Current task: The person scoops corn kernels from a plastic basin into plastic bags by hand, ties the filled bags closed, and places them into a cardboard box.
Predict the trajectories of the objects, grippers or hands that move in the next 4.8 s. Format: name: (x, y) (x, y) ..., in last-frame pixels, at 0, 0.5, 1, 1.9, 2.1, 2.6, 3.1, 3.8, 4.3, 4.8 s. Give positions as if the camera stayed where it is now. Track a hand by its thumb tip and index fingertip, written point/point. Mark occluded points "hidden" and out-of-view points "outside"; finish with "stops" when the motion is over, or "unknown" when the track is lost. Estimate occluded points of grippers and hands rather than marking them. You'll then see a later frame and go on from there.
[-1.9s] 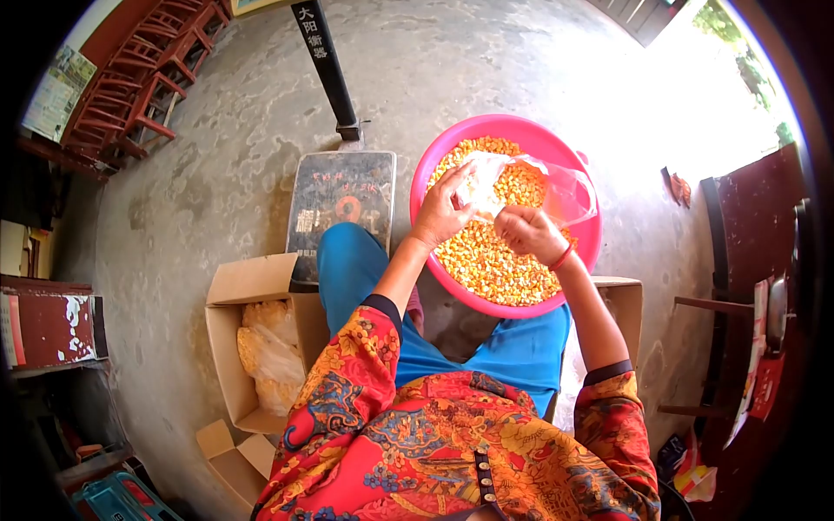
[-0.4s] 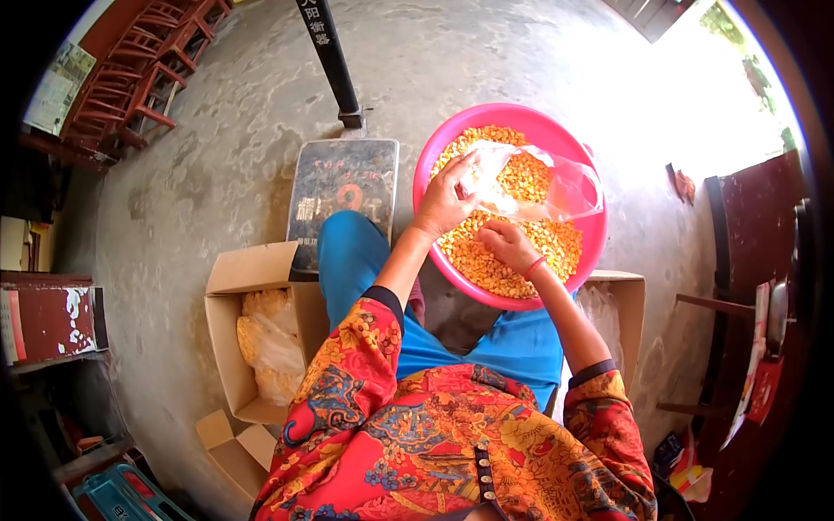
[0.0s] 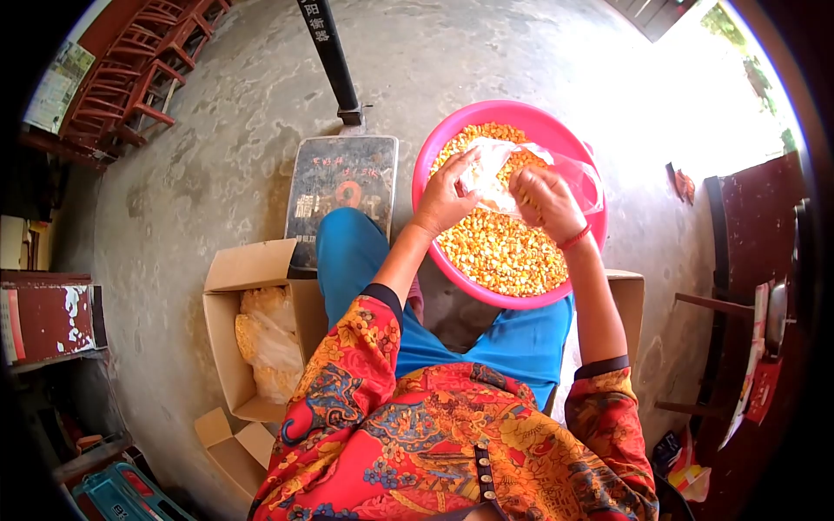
right hand: (523, 173)/(515, 191) (522, 173)/(521, 168) (480, 251)/(477, 241) (521, 183)/(517, 195) (529, 152)/(528, 155) (504, 238)/(500, 229) (469, 255)/(469, 244) (532, 160)/(525, 167) (517, 197)/(513, 195) (483, 248)/(478, 239)

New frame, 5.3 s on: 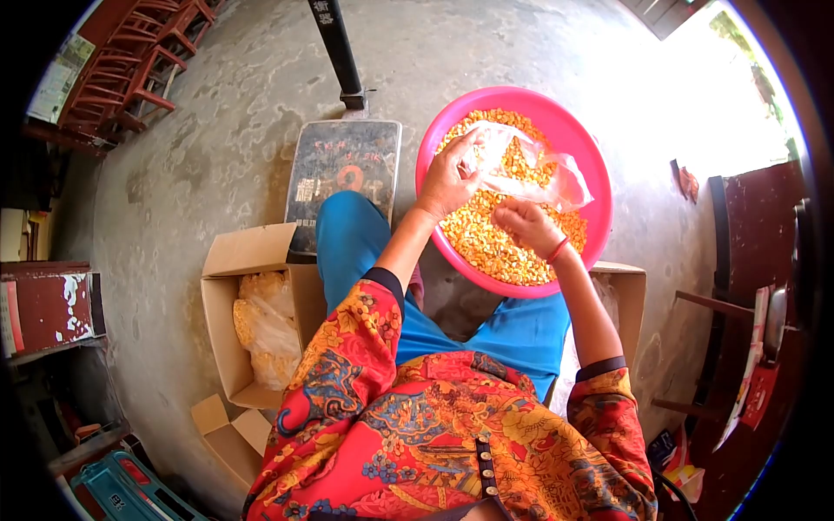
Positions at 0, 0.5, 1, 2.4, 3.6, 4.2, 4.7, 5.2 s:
clear plastic bag of corn kernels: (524, 164) (512, 164) (525, 161) (517, 178) (496, 190) (497, 190) (506, 185) (474, 113)
left hand: (481, 169)/(481, 129) (483, 170)/(483, 126) (485, 168)/(484, 126) (516, 152)/(523, 121) (493, 224)/(499, 202) (489, 216)/(492, 193) (534, 164)/(530, 125) (589, 64)/outside
right hand: (498, 211)/(496, 223) (529, 161)/(528, 162) (567, 160)/(569, 135) (585, 157)/(578, 135) (547, 233)/(557, 203) (561, 232)/(562, 222) unknown

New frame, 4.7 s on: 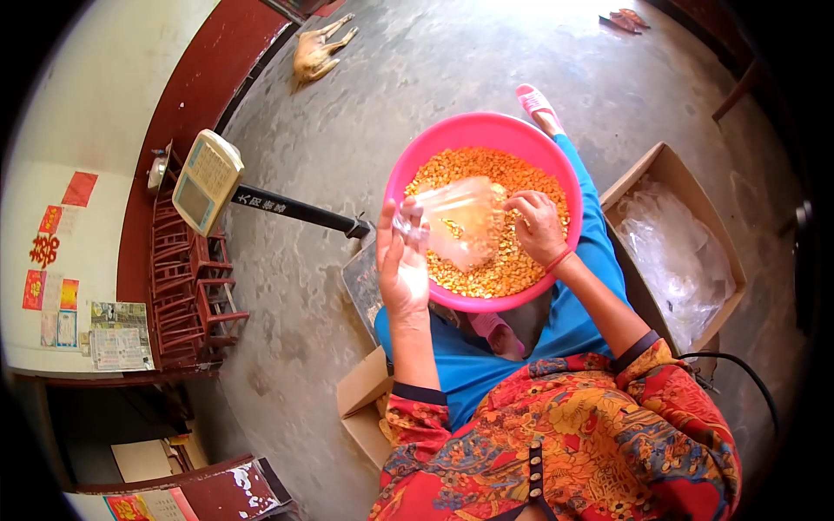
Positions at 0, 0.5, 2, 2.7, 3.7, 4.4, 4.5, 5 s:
clear plastic bag of corn kernels: (461, 221) (363, 228) (384, 301) stops
left hand: (396, 239)/(389, 204) (261, 271)/(247, 210) (424, 296)/(408, 285) (423, 294)/(418, 285) (389, 320)/(383, 311) (251, 490)/(185, 400) (258, 492)/(191, 402) (269, 445)/(205, 327)

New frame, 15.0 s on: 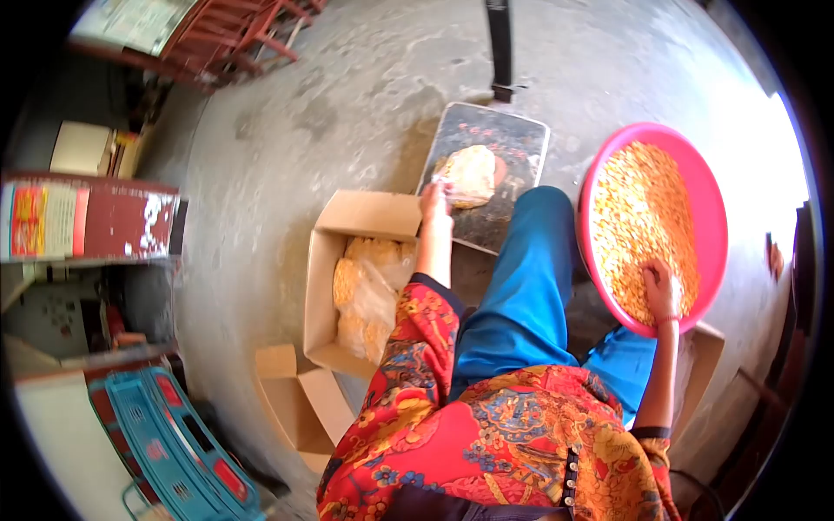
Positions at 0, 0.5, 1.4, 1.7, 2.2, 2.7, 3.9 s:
clear plastic bag of corn kernels: (468, 176) (473, 180) (766, 270) (718, 269) (709, 269) (685, 252) (713, 274)
left hand: (439, 178)/(443, 182) (426, 131)/(430, 130) (725, 126)/(728, 109) (695, 211)/(700, 201) (688, 222)/(694, 201) (669, 237)/(677, 214) (673, 248)/(679, 232)
right hand: (648, 272)/(647, 270) (650, 272)/(649, 271) (647, 272)/(645, 273) (645, 274)/(644, 276) (655, 276)/(652, 276) (664, 270)/(668, 243) (669, 268)/(665, 264)

